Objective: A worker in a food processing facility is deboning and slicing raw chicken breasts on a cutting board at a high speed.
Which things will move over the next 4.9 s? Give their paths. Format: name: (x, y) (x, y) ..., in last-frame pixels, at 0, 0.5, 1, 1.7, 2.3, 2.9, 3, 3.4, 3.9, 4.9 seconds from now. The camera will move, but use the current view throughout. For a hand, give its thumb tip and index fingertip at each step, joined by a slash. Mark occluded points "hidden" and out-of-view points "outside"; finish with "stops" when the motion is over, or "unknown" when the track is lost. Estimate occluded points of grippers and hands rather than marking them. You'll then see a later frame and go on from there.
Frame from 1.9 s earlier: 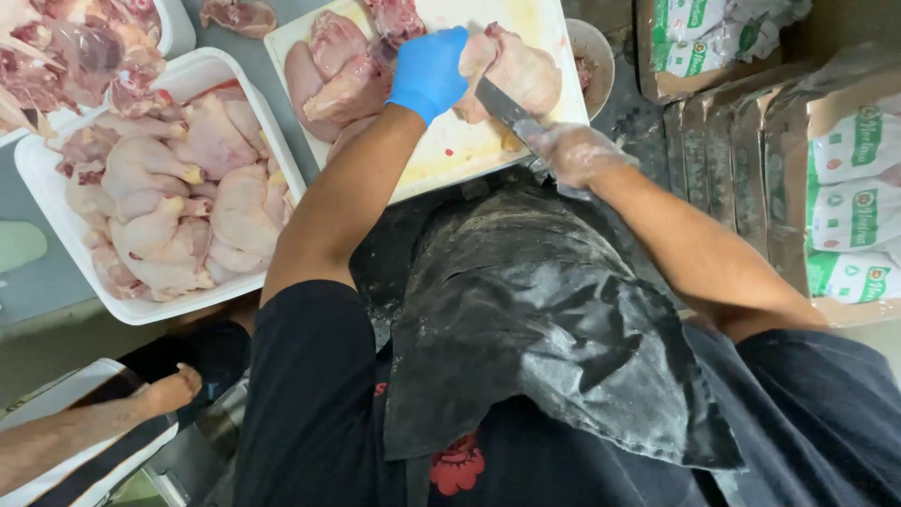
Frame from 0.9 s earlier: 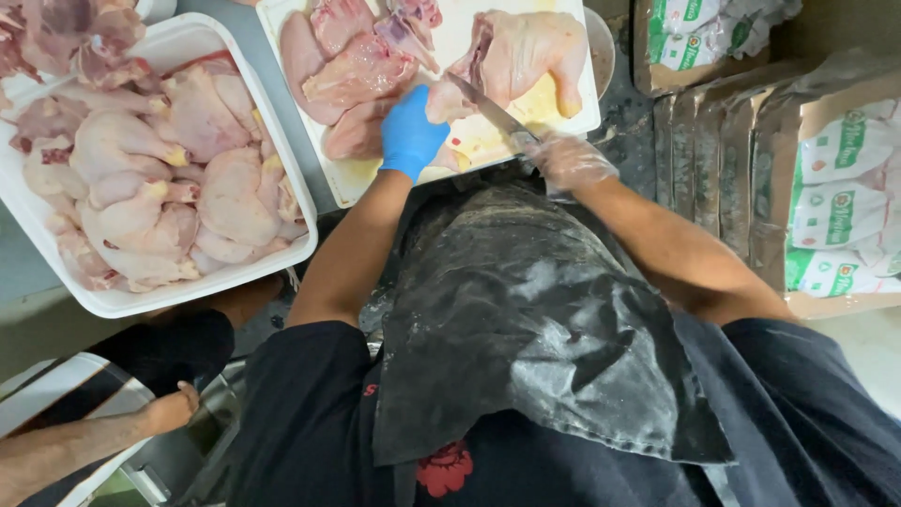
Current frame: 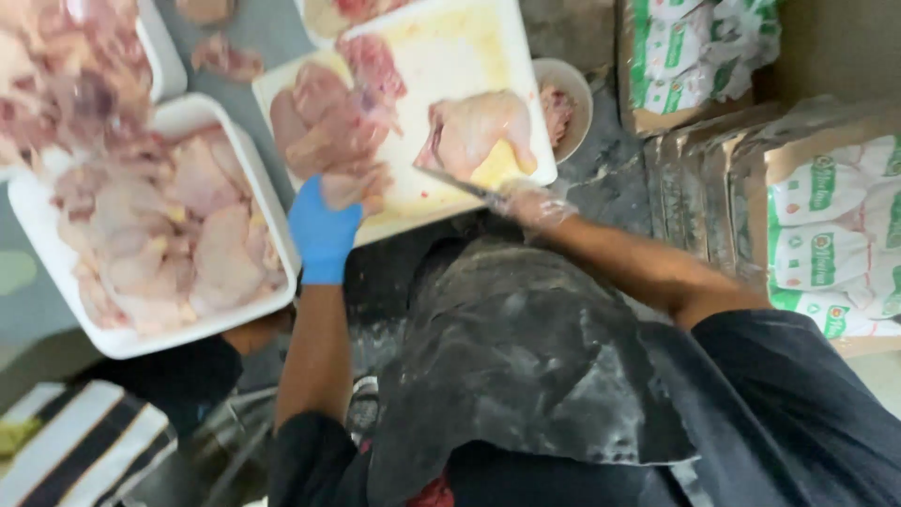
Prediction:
large kitchen knife: (465, 186) (547, 193) (642, 180) (621, 130) (582, 152) (529, 173) (526, 167) (512, 148) (507, 154) (482, 167)
chicken leg: (352, 187) (812, 58) hidden hidden hidden hidden hidden hidden hidden hidden
chicken leg: (486, 127) (486, 127) (486, 127) (463, 157) (413, 156) (476, 152) (481, 146) (479, 159) (466, 166) (426, 168)
left hand: (361, 194)/(340, 188) (810, 58)/outside (599, 43)/(564, 10) (521, 180)/(514, 153) (437, 179)/(410, 156) (460, 176)/(473, 149) (459, 170)/(472, 155) (472, 175)/(483, 142) (465, 170)/(471, 138) (418, 167)/(419, 160)
right hand: (521, 154)/(531, 152) (566, 224)/(573, 216) (650, 226)/(643, 217) (641, 172)/(649, 166) (615, 188)/(624, 188) (548, 207)/(561, 204) (545, 212)/(555, 214) (521, 196)/(517, 179) (527, 237)/(521, 193) (516, 206)/(507, 193)

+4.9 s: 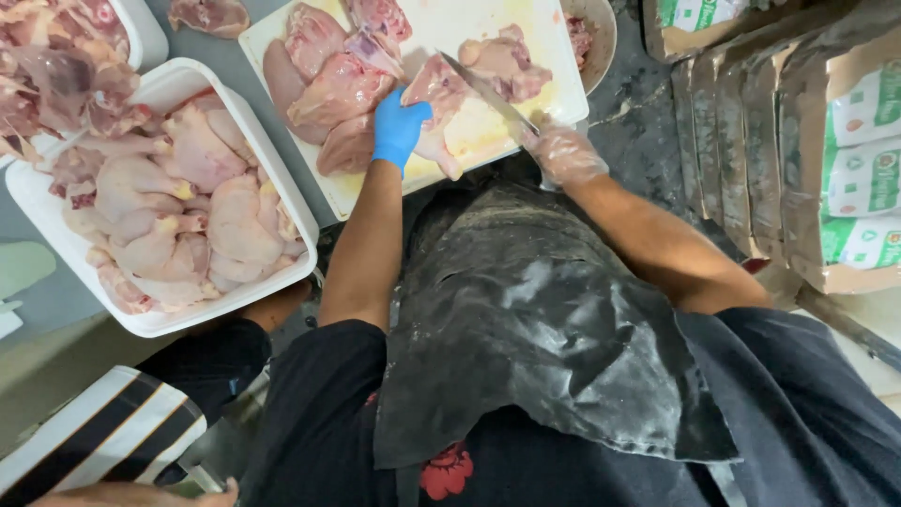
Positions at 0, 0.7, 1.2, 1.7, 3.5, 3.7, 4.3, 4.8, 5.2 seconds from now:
large kitchen knife: (496, 101) (521, 127) (623, 116) (686, 98) (556, 117) (551, 96) (611, 108) (570, 108) (502, 78)
chicken leg: (434, 107) (356, 121) hidden hidden hidden hidden hidden hidden hidden
chicken back piece: (505, 65) (505, 65) (505, 65) (515, 84) hidden hidden hidden hidden hidden
chicken breast bone with meat: (377, 28) (377, 28) (377, 28) (377, 28) (377, 28) outside (497, 84) (467, 76) (466, 79)
left hand: (425, 109)/(425, 101) (342, 105)/(334, 102) outside (553, 28)/outside unknown
right hand: (537, 143)/(525, 130) (542, 153)/(559, 156) (648, 161)/(644, 157) (690, 151)/(691, 145) (560, 160)/(593, 148) (561, 150)/(587, 146) (624, 156)/(629, 156) (608, 140)/(611, 148) (535, 106)/(539, 120)

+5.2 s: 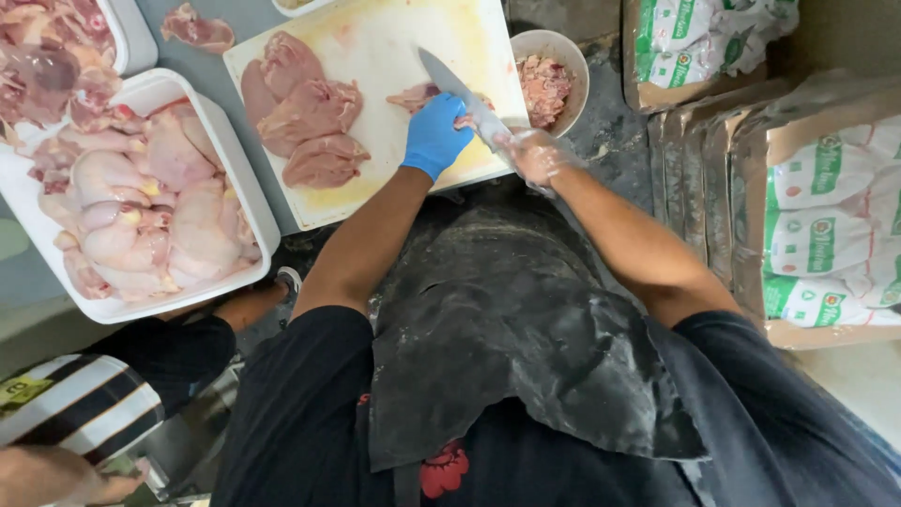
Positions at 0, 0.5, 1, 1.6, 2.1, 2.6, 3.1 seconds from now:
large kitchen knife: (472, 107) (511, 166) (493, 178) (533, 161) (513, 165) (494, 156) (470, 140)
chicken breast bone with meat: (439, 104) (458, 109) (438, 107) (448, 121) (450, 121) (451, 121) (444, 152)
left hand: (460, 120)/(454, 124) (447, 105)/(446, 113) outside (464, 128)/(461, 98) (444, 113)/(445, 99) (448, 96)/(450, 91) (461, 107)/(461, 108)
right hand: (500, 136)/(505, 149) (538, 196)/(552, 221) (517, 213)/(523, 220) (543, 203)/(555, 210) (523, 201)/(540, 199) (508, 193)/(521, 203) (483, 161)/(492, 192)

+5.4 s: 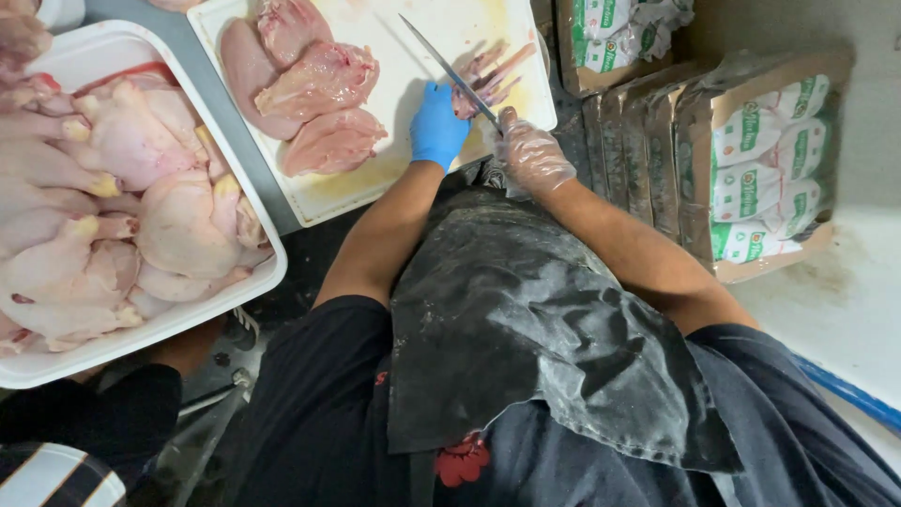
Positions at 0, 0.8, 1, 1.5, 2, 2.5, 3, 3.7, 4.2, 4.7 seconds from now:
large kitchen knife: (460, 82) (456, 69) (477, 82) (483, 92) (459, 90) (447, 98) (451, 108) (492, 114) (586, 123) (641, 141)
chicken breast bone with meat: (483, 80) (490, 66) (489, 68) (485, 60) (489, 86) (452, 65) (449, 71) (457, 58) (457, 58) (630, 65)
left hand: (468, 115)/(450, 97) (465, 125)/(453, 98) (468, 126)/(454, 103) (463, 107)/(450, 93) (466, 104)/(447, 106) (441, 99)/(428, 101) (420, 93)/(404, 101) unknown
right hand: (508, 134)/(500, 133) (490, 119)/(498, 103) (511, 142)/(516, 116) (509, 150)/(523, 123) (498, 143)/(499, 120) (485, 140)/(491, 107) (505, 145)/(507, 107) (529, 161)/(530, 155) (587, 184)/(604, 184) (637, 191)/(643, 194)

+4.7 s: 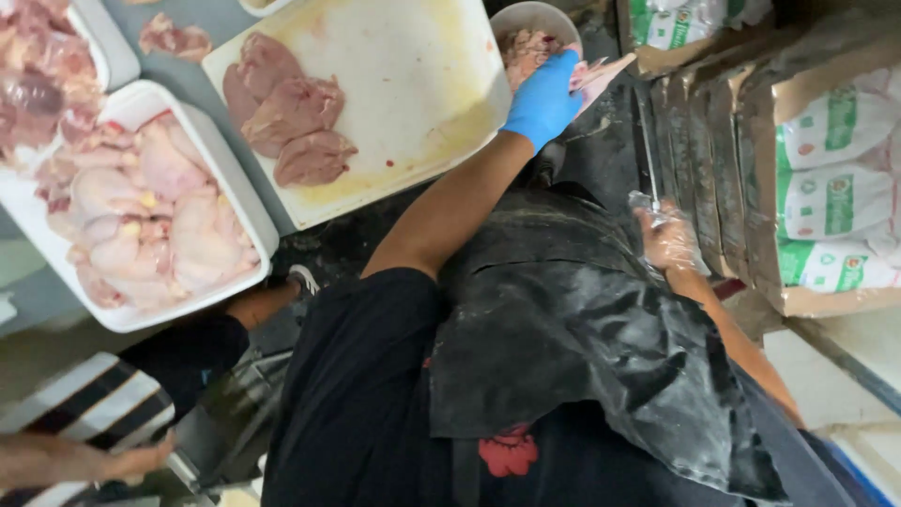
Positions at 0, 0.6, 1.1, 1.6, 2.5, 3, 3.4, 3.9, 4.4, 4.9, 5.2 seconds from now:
large kitchen knife: (648, 152) (653, 115) (593, 191) (576, 248) (535, 189) (541, 215) (568, 206) (613, 193) (583, 186) (490, 183) (475, 181)
boneless chicken breast: (315, 159) (315, 159) (315, 159) (321, 151) (332, 134) (357, 93) (357, 93) (357, 93) (392, 96) (393, 123) (392, 132)
left hand: (574, 94)/(570, 74) (400, 168)/(392, 155) (468, 134)/(480, 126) unknown
right hand: (638, 209)/(649, 212) (653, 169)/(679, 171) (578, 246)/(598, 249) (539, 279)/(553, 287) (518, 244)/(534, 248) (510, 259)/(531, 264) (544, 250)/(556, 256) (595, 241)/(606, 246) (580, 241)/(595, 236) (487, 247)/(503, 244) (475, 241)/(493, 236)

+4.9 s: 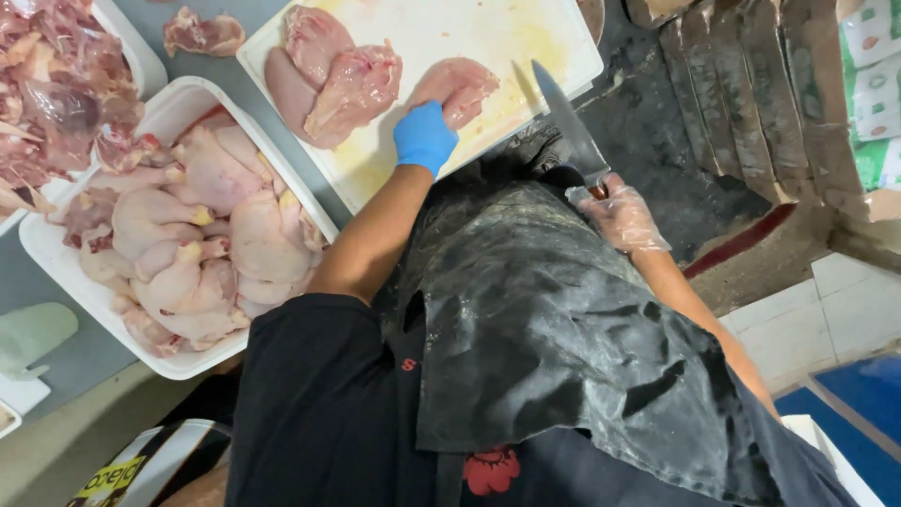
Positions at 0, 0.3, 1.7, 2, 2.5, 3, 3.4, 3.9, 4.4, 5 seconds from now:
large kitchen knife: (573, 134) (550, 138) (475, 154) (529, 135) (550, 107) (532, 108) (525, 109) (512, 124) (511, 145) (512, 164)
boneless chicken breast: (452, 93) (453, 102) (390, 150) stops
chicken tender strip: hidden hidden (330, 140) (425, 161) (464, 77) (485, 72) (493, 73) stops
left hand: (448, 131)/(441, 122) (474, 131)/(478, 114) (375, 128)/(360, 142) (437, 165)/(429, 180) (463, 95)/(457, 64) (497, 129)/(490, 125) (505, 95)/(494, 44) (496, 96)/(494, 45) (496, 93)/(494, 44) (498, 85)/(494, 39)
right hand: (581, 203)/(596, 197) (562, 201)/(579, 194) (496, 189)/(519, 186) (535, 191)/(554, 195) (559, 166)/(563, 174) (547, 157)/(541, 164) (539, 157)/(531, 165) (522, 155)/(516, 165) (523, 177)/(518, 187) (535, 202)/(530, 207)

